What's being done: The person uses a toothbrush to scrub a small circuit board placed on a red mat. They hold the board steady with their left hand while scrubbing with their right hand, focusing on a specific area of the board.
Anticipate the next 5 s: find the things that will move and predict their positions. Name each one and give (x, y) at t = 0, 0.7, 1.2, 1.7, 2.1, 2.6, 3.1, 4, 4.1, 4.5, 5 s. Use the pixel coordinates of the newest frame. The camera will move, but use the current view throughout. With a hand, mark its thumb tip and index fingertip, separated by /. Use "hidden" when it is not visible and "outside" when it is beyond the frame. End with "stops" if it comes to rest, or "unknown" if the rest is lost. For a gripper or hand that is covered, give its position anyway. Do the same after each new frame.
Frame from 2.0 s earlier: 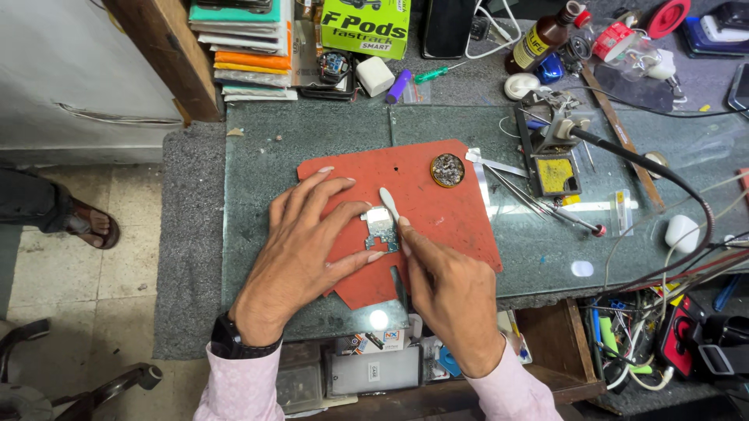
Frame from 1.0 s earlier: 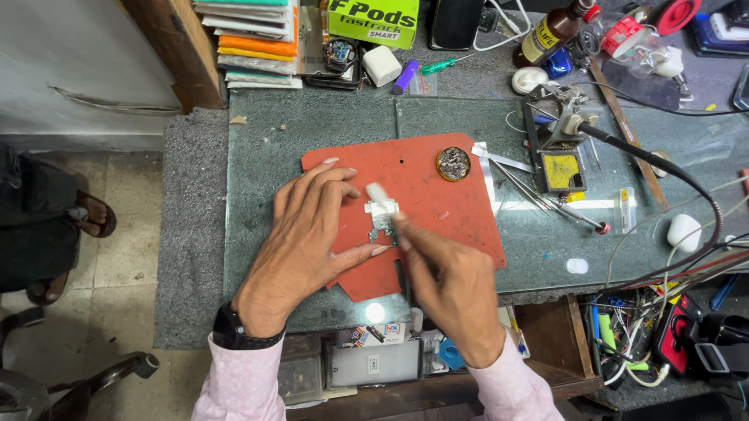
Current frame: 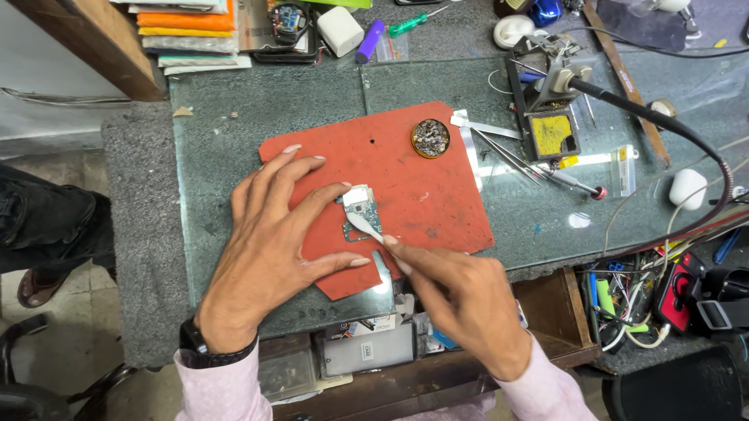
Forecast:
white and yellow toothbrush: (387, 243) (418, 251) (454, 225) (420, 214) (402, 228) (414, 218) (408, 227) (409, 227) (415, 219) (410, 227) (418, 214)
small circuit board: (362, 214) (360, 218) (359, 230) stops
left hand: (360, 269)/(342, 188) (357, 268)/(345, 196) (359, 260)/(328, 222) (336, 242)/(353, 201) stops
right hand: (406, 272)/(386, 236) (434, 274)/(424, 246) (467, 224)/(462, 216) (411, 211)/(431, 210) (407, 216)/(427, 217) (411, 213)/(434, 216) stops

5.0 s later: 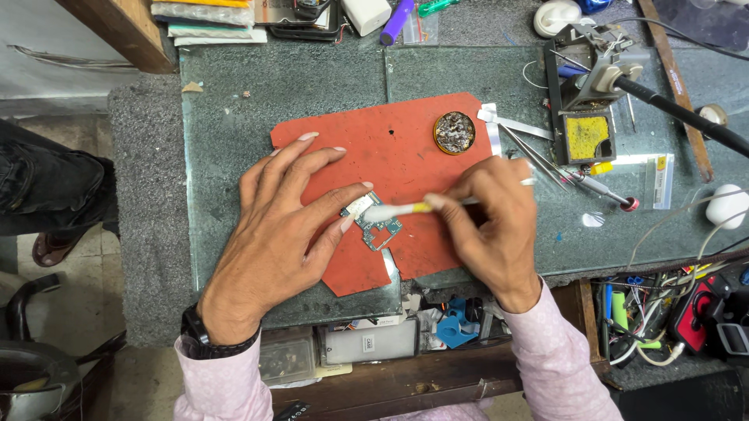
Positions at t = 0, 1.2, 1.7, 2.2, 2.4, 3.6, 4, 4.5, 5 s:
right hand: (427, 205)/(450, 209) (418, 221)/(437, 213) (421, 215)/(437, 207) (424, 212)/(443, 206) (418, 221)/(438, 214) (422, 210)/(442, 204) (419, 214)/(438, 207) (423, 207)/(443, 202) (420, 213)/(441, 207)

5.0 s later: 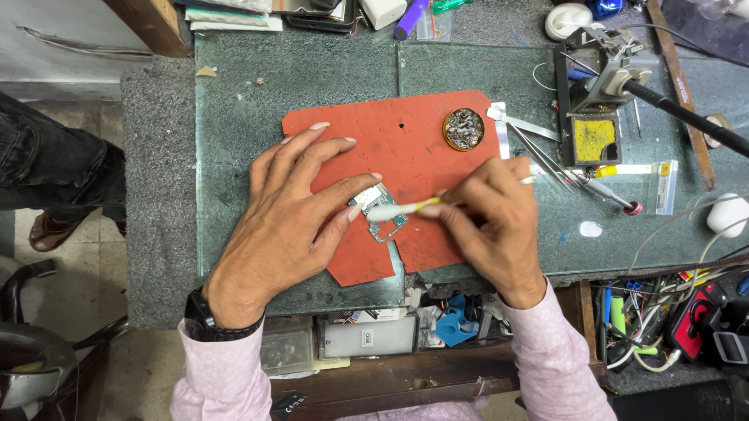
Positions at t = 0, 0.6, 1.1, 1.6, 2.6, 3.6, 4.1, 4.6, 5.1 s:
white and yellow toothbrush: (439, 201) (442, 196) (445, 193) (433, 208) (431, 206) (434, 199) (447, 188) (445, 190) (431, 208)

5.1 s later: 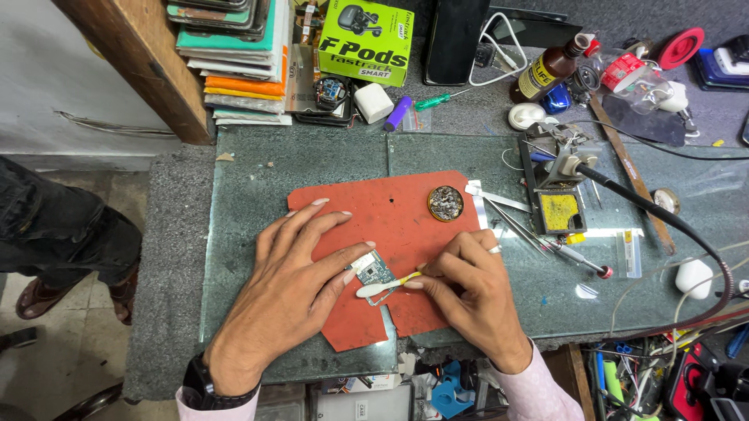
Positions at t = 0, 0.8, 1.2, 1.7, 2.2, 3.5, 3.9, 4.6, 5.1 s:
white and yellow toothbrush: (420, 275) (433, 259) (444, 255) (428, 262) (421, 273) (429, 261) (418, 276) (423, 264) (414, 274)
right hand: (418, 275)/(432, 270) (423, 265)/(438, 260) (434, 259)/(447, 252) (421, 268)/(439, 263) (414, 276)/(431, 271) (415, 274)/(435, 268) (412, 279)/(431, 274) (413, 272)/(432, 267) (410, 279)/(426, 274)

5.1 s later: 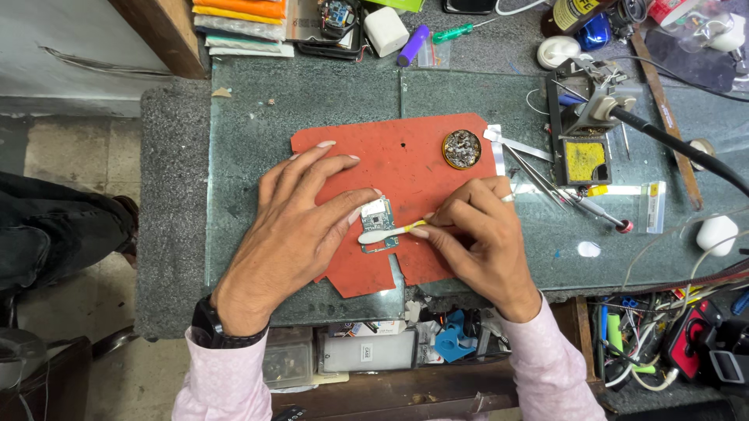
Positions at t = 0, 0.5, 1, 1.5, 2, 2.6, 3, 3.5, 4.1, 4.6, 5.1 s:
white and yellow toothbrush: (425, 222) (427, 216) (426, 219) (424, 221) (428, 215) (430, 213) (428, 220) (420, 226) (438, 209) (432, 212) (432, 211)

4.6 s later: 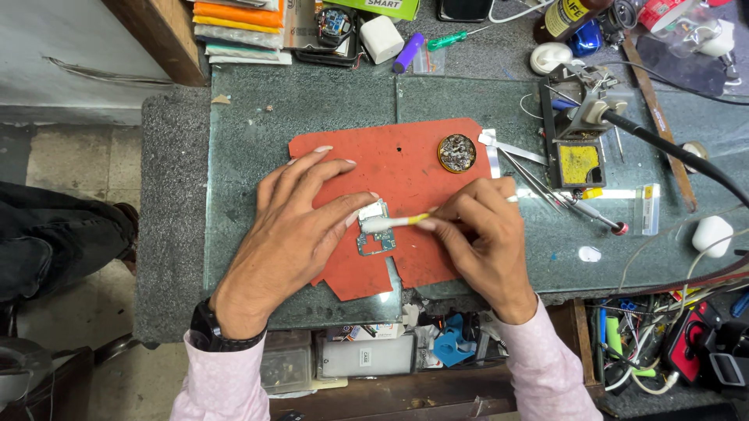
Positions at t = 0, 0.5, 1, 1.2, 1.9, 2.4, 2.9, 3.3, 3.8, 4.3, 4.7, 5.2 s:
white and yellow toothbrush: (428, 216) (429, 215) (434, 212) (432, 215) (421, 219) (426, 225) (415, 233) (430, 215) (426, 218) (450, 205) stops
right hand: (420, 227)/(433, 223) (422, 227)/(434, 224) (426, 223)/(439, 220) (427, 223)/(443, 220) (420, 225)/(437, 222) (424, 224)/(438, 225) (417, 233)/(433, 230) (426, 221)/(442, 219) (424, 223)/(439, 220) (449, 206)/(465, 211) (449, 208)/(466, 212) (444, 210)/(465, 216)

